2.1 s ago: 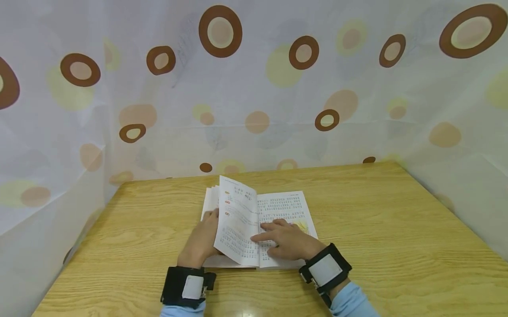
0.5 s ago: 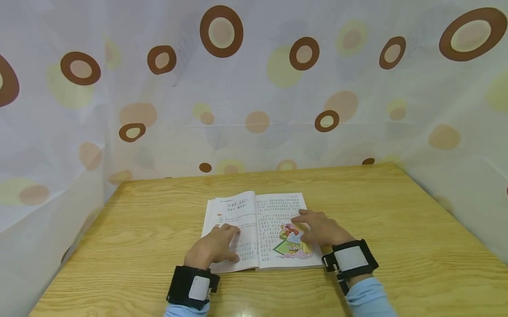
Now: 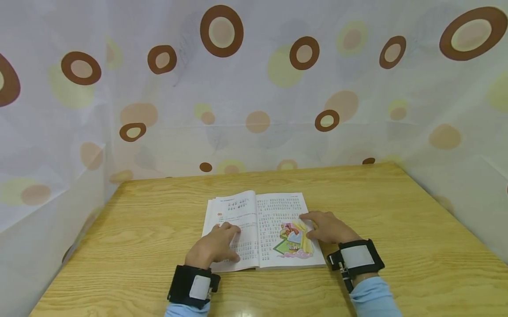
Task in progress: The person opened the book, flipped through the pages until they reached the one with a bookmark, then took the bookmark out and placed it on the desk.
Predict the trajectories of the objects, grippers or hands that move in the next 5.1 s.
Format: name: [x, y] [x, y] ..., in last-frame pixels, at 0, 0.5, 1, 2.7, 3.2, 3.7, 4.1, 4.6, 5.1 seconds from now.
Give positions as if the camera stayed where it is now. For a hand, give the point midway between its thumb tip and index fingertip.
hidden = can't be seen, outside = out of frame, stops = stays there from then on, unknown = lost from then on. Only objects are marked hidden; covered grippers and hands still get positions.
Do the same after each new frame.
left hand: [247, 242] [246, 242] [247, 241] [244, 234] [240, 202] [250, 241] [250, 240] unknown
right hand: [308, 223] [309, 222] [308, 216] [263, 247] [262, 245] [263, 245] [276, 231] [308, 221] [308, 222]

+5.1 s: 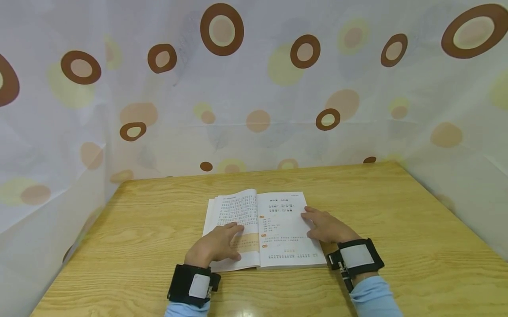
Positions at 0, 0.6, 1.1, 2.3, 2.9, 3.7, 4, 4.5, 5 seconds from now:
right hand: [309, 221] [312, 221] [312, 218] [265, 245] [265, 244] [268, 241] [286, 232] [305, 226] unknown

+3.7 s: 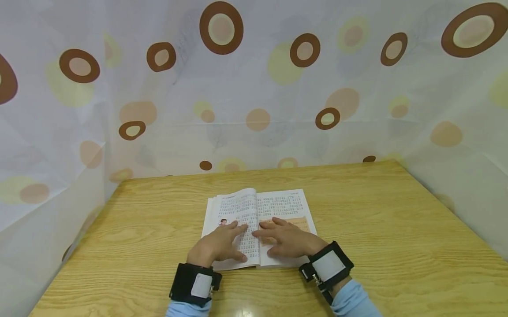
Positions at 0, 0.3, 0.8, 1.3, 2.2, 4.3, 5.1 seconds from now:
left hand: [253, 239] [252, 239] [248, 238] [248, 238] [248, 237] [244, 230] [251, 241]
right hand: [267, 240] [286, 231] [304, 225] unknown

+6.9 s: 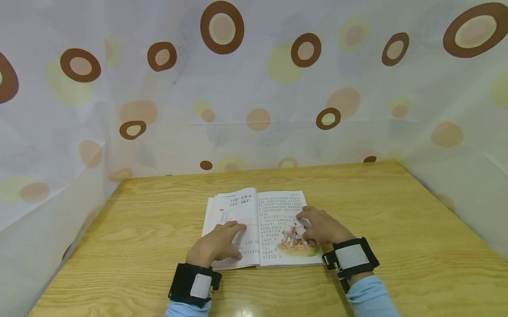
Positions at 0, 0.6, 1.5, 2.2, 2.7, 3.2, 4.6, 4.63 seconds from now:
left hand: [251, 239] [251, 239] [250, 239] [250, 239] [252, 238] [244, 226] [251, 237] [251, 237]
right hand: [304, 225] [308, 227] [310, 213] [306, 208] [271, 237] [266, 243] [294, 229] [296, 228]

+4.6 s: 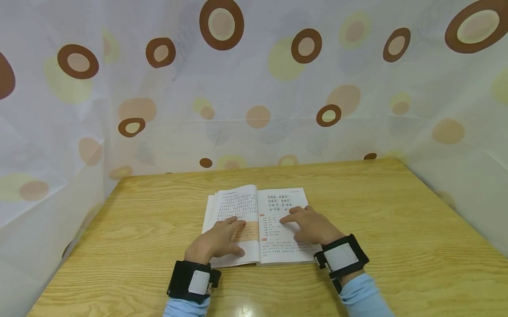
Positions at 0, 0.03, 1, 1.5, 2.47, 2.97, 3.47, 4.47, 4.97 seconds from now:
right hand: [294, 227] [296, 226] [310, 218] [312, 218] [304, 205] [267, 227] [264, 235] [264, 236] [277, 231]

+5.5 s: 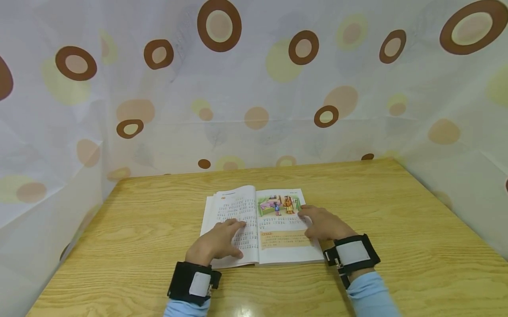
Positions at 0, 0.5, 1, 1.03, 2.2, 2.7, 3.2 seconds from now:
right hand: [305, 222] [308, 221] [310, 221] [310, 222] [284, 205] [262, 239] [263, 239]

